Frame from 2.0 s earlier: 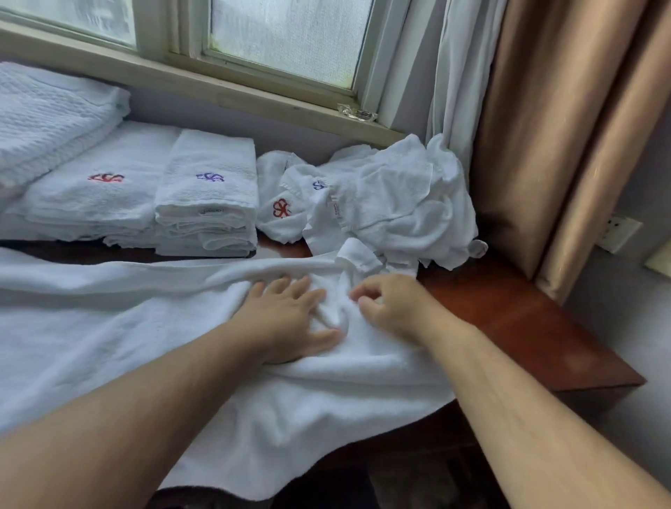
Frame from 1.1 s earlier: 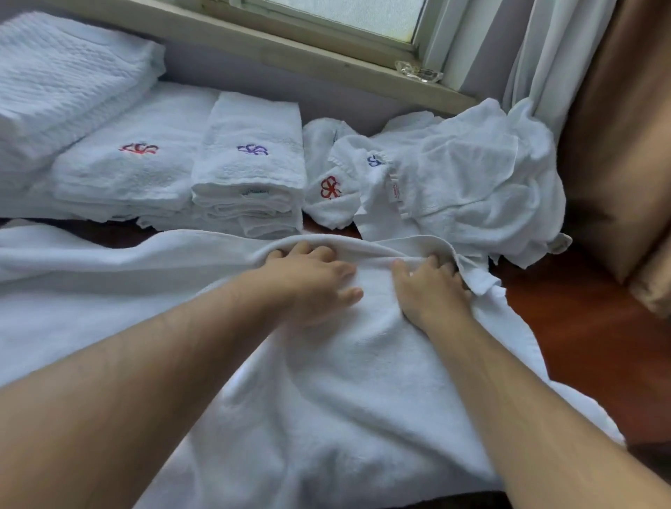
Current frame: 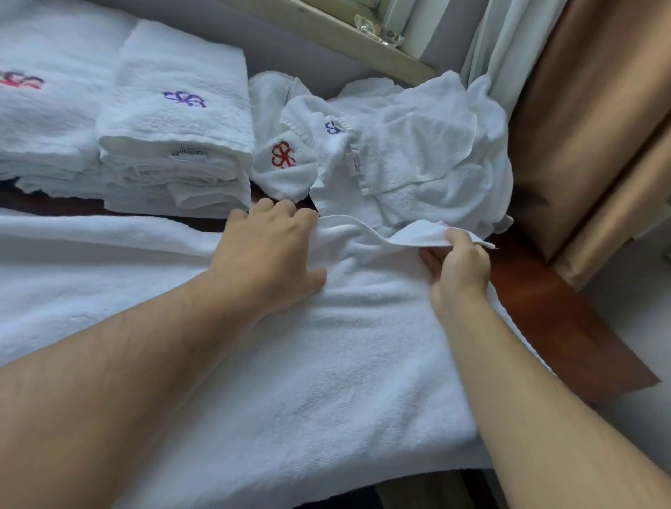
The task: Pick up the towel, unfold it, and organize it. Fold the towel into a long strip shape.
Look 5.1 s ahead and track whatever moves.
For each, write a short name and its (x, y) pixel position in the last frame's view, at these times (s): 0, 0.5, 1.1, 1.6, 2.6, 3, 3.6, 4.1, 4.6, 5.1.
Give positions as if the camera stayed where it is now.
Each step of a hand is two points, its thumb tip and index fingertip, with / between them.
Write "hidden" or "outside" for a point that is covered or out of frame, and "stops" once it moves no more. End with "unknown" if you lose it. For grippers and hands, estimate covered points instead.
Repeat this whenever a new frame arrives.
white towel with red flower logo: (189, 352) (205, 351) (220, 366) (241, 385) (237, 392) (209, 389) (240, 371) (311, 353) (285, 344) (290, 354)
left hand: (328, 267)/(314, 217) (360, 241)/(344, 237) (380, 296)/(367, 300) (396, 342)/(385, 336) (395, 380)/(376, 367) (393, 369)/(360, 323) (383, 270)/(367, 259) outside outside outside
right hand: (441, 234)/(435, 227) (483, 253)/(465, 250) (478, 271)/(475, 293) (545, 287)/(535, 307) (544, 298)/(554, 284) (412, 286)/(436, 264) (451, 257)/(448, 258) (144, 262)/(190, 221) (169, 273)/(148, 219) (116, 269)/(166, 229)

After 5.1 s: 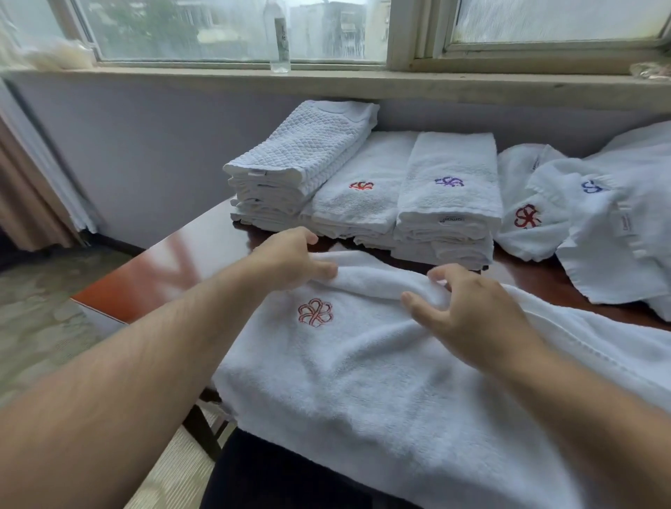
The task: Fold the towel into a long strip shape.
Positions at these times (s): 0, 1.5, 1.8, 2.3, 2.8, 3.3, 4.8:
white towel with red flower logo: (524, 404) (511, 399) (511, 402) (512, 402) (521, 402) (510, 402) (486, 383)
left hand: (338, 267)/(314, 240) (277, 269)/(293, 253) (284, 267)/(286, 242) (289, 275)/(273, 242) (424, 283)/(413, 268) (423, 286)/(400, 269) outside
right hand: (404, 292)/(429, 272) (397, 326)/(397, 327) (384, 342)/(384, 340) (405, 340)/(399, 290) (542, 330)/(542, 302) (535, 335)/(540, 301) outside

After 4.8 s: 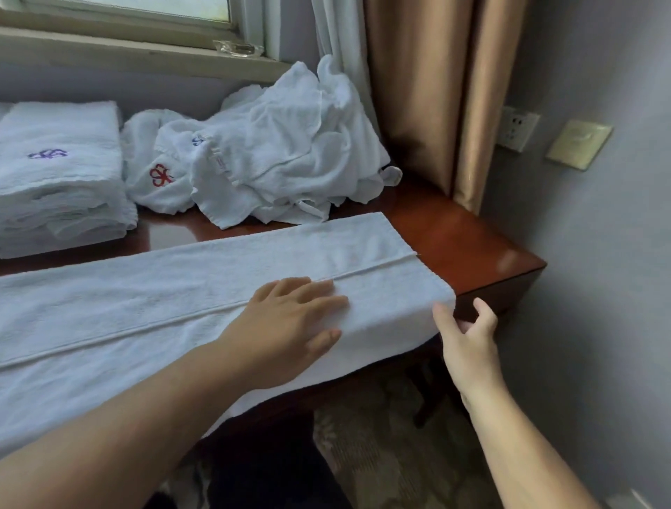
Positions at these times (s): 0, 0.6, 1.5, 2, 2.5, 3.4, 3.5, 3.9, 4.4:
white towel with red flower logo: (126, 331) (126, 334) (120, 323) (156, 314) (143, 317) (122, 302) (107, 303) (139, 291) (105, 292)
left hand: (340, 327)/(348, 293) (339, 327)/(347, 294) (332, 295)/(321, 310) (304, 227)/(307, 231) (285, 223)/(287, 210) outside outside outside outside
right hand: (437, 306)/(473, 295) (438, 315)/(452, 283) (394, 258)/(396, 246) (377, 197)/(376, 207) (361, 214)/(366, 205) outside outside outside outside/(8, 281)

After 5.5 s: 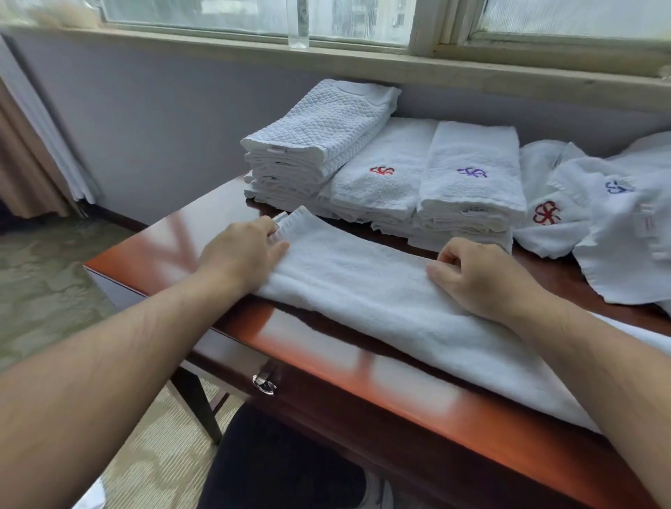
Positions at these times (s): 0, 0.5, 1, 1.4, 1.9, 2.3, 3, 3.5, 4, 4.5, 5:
white towel with red flower logo: (529, 341) (524, 345) (517, 344) (492, 343) (448, 323) (451, 324) (460, 335) (462, 331) (459, 327) (446, 326) (393, 314)
left hand: (283, 240)/(273, 235) (260, 247)/(254, 246) (397, 279)/(409, 253) (521, 313)/(513, 283) (645, 394)/(640, 347) (660, 399)/(642, 339) (662, 401)/(645, 347) (660, 351)/(660, 353) (371, 243)/(373, 255) (360, 260)/(337, 279) (279, 219)/(278, 225)
right hand: (430, 263)/(440, 268) (442, 270)/(446, 272) (465, 293)/(468, 267) (622, 367)/(614, 329) outside outside outside outside (384, 269)/(374, 258) (358, 286)/(362, 297) (332, 291)/(342, 296)

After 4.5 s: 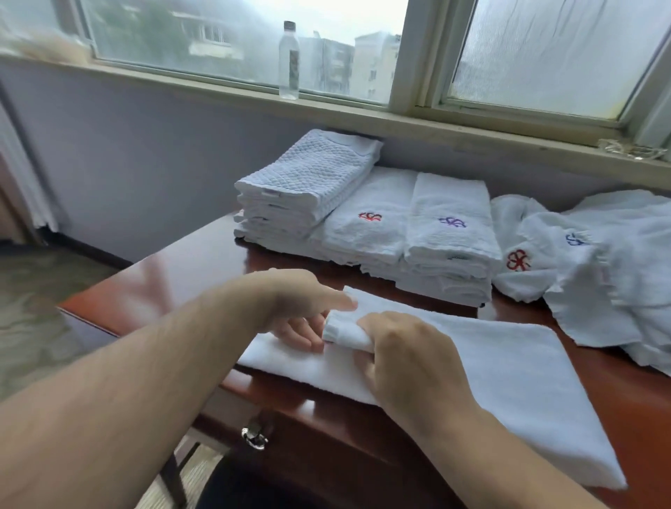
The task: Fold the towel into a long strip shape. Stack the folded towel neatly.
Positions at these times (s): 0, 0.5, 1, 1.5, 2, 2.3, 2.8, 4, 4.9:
white towel with red flower logo: (440, 373) (386, 361) (369, 354) (364, 353) (365, 349) (368, 353) (380, 403) (454, 340) (422, 345)
left hand: (354, 305)/(330, 323) (274, 262)/(274, 268) (239, 275)/(235, 265) (343, 321)/(345, 291) (345, 323)/(347, 291) (345, 324)/(347, 292) (367, 398)/(385, 409) (415, 307)/(445, 292) (381, 289)/(398, 274)
right hand: (356, 333)/(359, 343) (330, 337)/(341, 343) (279, 339)/(296, 348) (407, 338)/(388, 324) (468, 321)/(463, 313) (483, 355)/(505, 321) (483, 239)/(435, 239) (512, 235)/(448, 258) (436, 252)/(420, 260)

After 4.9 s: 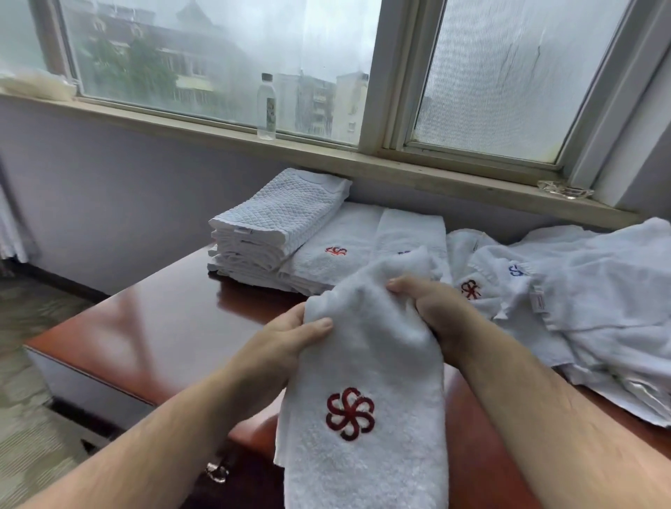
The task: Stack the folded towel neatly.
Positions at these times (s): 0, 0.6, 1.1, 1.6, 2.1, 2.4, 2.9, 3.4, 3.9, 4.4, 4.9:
white towel with red flower logo: (367, 373) (331, 306) (328, 302) (351, 241) (343, 246) (347, 241) (348, 243) (344, 241) (343, 232) stops
left hand: (332, 323)/(348, 308) (309, 284)/(313, 272) (316, 281)/(322, 277) (325, 241)/(335, 245) (316, 230)/(304, 231) (322, 226)/(303, 218) (341, 231)/(327, 221) (339, 242)/(323, 229) (353, 277)/(341, 253) (511, 305)/(505, 283) (540, 326)/(544, 285)
right hand: (387, 286)/(374, 293) (376, 233)/(359, 225) (360, 219)/(351, 226) (383, 180)/(373, 182) (371, 209)/(372, 210) (381, 206)/(379, 207) (361, 204)/(361, 203) (375, 206)/(375, 204) (410, 282)/(407, 272) (575, 315)/(560, 319) (611, 317)/(609, 315)

